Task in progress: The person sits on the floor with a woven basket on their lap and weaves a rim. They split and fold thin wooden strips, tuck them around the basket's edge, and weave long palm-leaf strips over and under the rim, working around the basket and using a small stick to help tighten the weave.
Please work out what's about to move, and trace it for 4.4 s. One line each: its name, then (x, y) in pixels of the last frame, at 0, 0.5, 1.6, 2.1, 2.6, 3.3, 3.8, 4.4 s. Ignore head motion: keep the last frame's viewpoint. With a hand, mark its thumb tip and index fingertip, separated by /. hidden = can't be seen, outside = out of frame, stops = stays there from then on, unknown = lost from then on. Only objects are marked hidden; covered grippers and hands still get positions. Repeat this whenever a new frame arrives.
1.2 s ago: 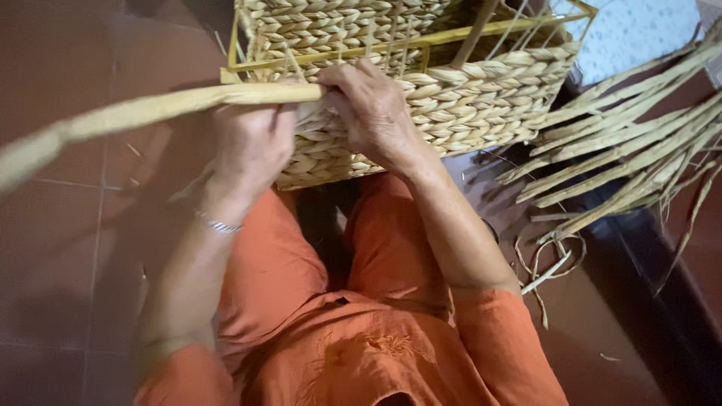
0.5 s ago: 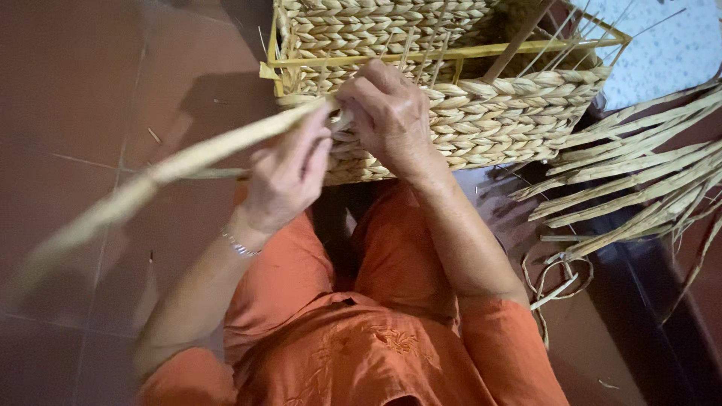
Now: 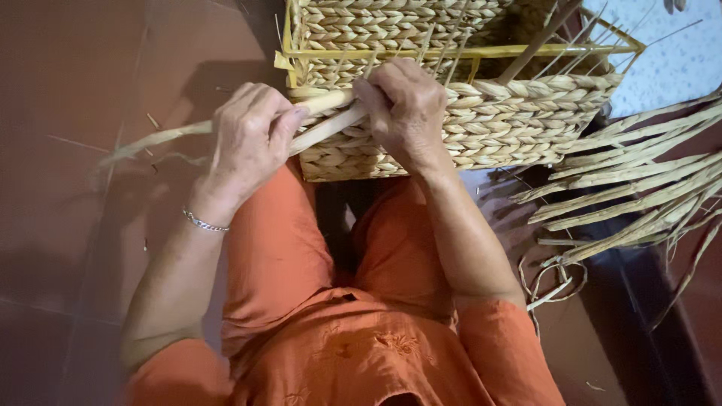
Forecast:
woven basket with yellow frame: (451, 81) (451, 83) (446, 73) (450, 73) (448, 75) (448, 90) (439, 106) (447, 76)
long dried palm-leaf strip: (214, 126) (197, 133) (179, 111) (237, 160) (286, 125) (266, 154) (252, 158) (221, 101)
long dried palm-leaf strip: (291, 148) (284, 148) (215, 64) (221, 64) (203, 137) (242, 129) (271, 124) (260, 111)
left hand: (304, 110)/(286, 117) (289, 106)/(273, 101) (334, 66)/(339, 24) (320, 115)/(319, 112) (298, 91)/(277, 98) (279, 95)/(274, 92) (234, 169)/(231, 158) (220, 115)/(236, 93)
right hand: (360, 85)/(369, 86) (355, 75)/(371, 72) (359, 85)/(355, 74) (338, 76)/(333, 69) (337, 77)/(339, 75) (307, 141)/(291, 107) (300, 145)/(295, 107) (314, 124)/(323, 109)

